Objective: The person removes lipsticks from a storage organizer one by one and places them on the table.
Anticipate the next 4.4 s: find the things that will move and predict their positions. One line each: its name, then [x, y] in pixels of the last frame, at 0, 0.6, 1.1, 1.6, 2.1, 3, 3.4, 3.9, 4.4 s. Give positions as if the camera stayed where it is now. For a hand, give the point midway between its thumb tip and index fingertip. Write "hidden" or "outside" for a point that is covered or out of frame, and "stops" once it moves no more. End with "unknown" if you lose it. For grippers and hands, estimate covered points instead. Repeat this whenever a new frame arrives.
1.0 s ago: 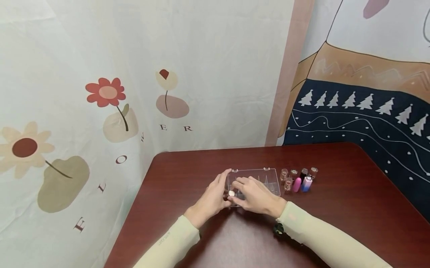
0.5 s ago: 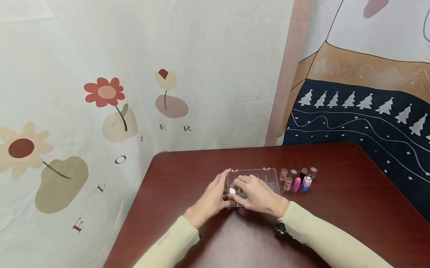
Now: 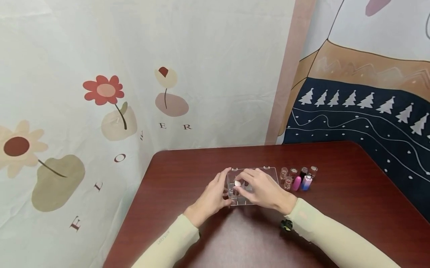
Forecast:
brownish-pink lipstick with shiny cap: [237, 188] [248, 183] [258, 180] [270, 175] [282, 172] [308, 166] [317, 167] [321, 174] [319, 182]
right hand: [230, 186] [242, 181] [254, 179] [265, 174] [278, 169] [306, 163] [315, 163] [317, 172] [313, 179]

